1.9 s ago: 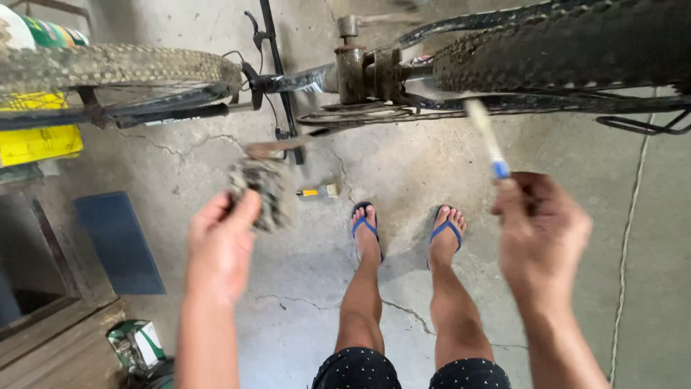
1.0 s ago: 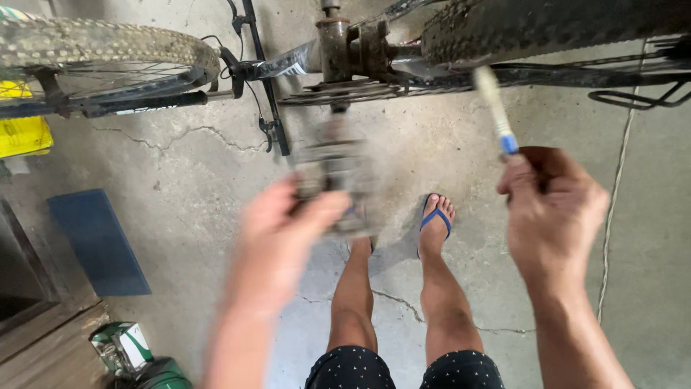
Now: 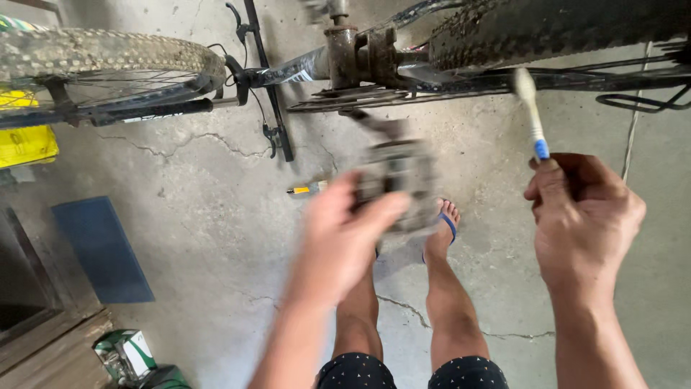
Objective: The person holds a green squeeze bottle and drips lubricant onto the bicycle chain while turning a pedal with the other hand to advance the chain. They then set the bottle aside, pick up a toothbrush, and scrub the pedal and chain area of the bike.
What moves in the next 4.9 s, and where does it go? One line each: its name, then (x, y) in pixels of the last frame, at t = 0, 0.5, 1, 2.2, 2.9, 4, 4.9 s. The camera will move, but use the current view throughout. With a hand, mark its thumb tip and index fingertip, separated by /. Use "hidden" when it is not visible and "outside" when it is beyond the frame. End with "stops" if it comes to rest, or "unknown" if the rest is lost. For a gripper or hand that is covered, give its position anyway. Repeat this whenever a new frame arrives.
white and blue toothbrush: (536, 125) (489, 127) (538, 122) (501, 126) (539, 123) (608, 116) (432, 130)
muddy black bicycle pedal: (396, 186) (315, 132) (378, 187) (265, 191) (476, 154) (452, 173) (462, 131)
left hand: (396, 203)/(394, 185) (318, 142)/(307, 133) (371, 206)/(368, 196) (255, 189)/(257, 179) (471, 159)/(468, 157) (452, 190)/(444, 183) (461, 157)/(459, 147)
right hand: (545, 158)/(533, 163) (504, 160)/(497, 166) (549, 155)/(536, 160) (512, 153)/(507, 156) (547, 144)/(537, 150) (606, 144)/(598, 150) (456, 162)/(455, 158)

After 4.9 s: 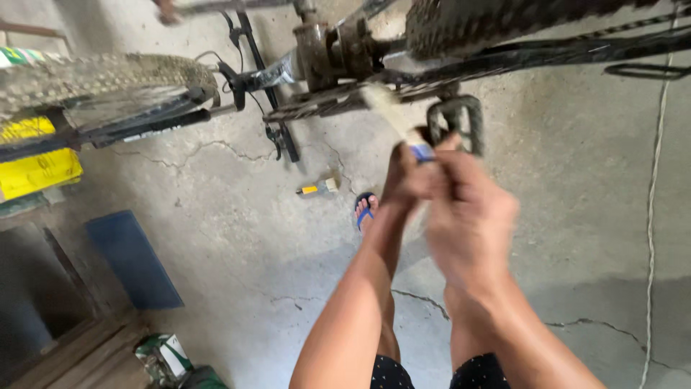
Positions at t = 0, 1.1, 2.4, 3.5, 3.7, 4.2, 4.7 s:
white and blue toothbrush: (408, 134) (468, 147) (512, 115) (522, 143) (524, 143) (542, 150) (553, 155)
muddy black bicycle pedal: (455, 125) (227, 207) (252, 203) (306, 212) (338, 215) (466, 162) (395, 126)
left hand: (455, 154)/(453, 142) (229, 206)/(226, 192) (287, 190)/(269, 184) (351, 202)/(327, 208) (379, 203)/(359, 208) (516, 156)/(490, 164) (422, 123)/(393, 132)
right hand: (436, 166)/(436, 160) (481, 172)/(477, 177) (514, 136)/(510, 145) (524, 167)/(515, 173) (524, 166)/(517, 174) (540, 175)/(534, 183) (550, 180)/(543, 188)

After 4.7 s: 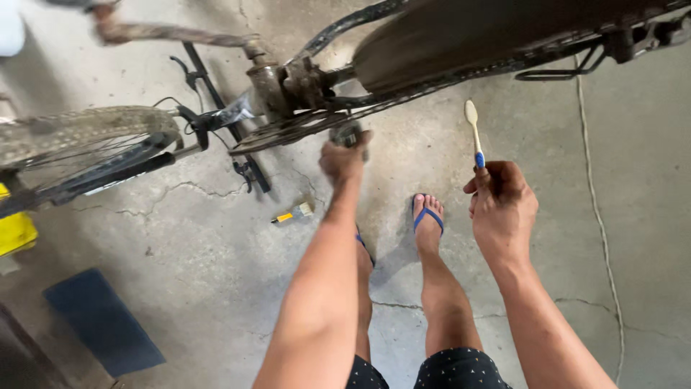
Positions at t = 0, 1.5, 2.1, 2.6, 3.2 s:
white and blue toothbrush: (477, 146) (492, 182) (502, 168) (493, 170) (569, 245)
muddy black bicycle pedal: (347, 137) (367, 133) (228, 171) (343, 172) (300, 119)
left hand: (370, 132)/(346, 143) (387, 129)/(366, 136) (249, 172)/(222, 186) (372, 172)/(364, 183) (318, 118)/(295, 126)
right hand: (478, 168)/(475, 176) (497, 215)/(485, 218) (501, 203)/(492, 206) (492, 228)/(479, 221) (531, 296)/(524, 279)

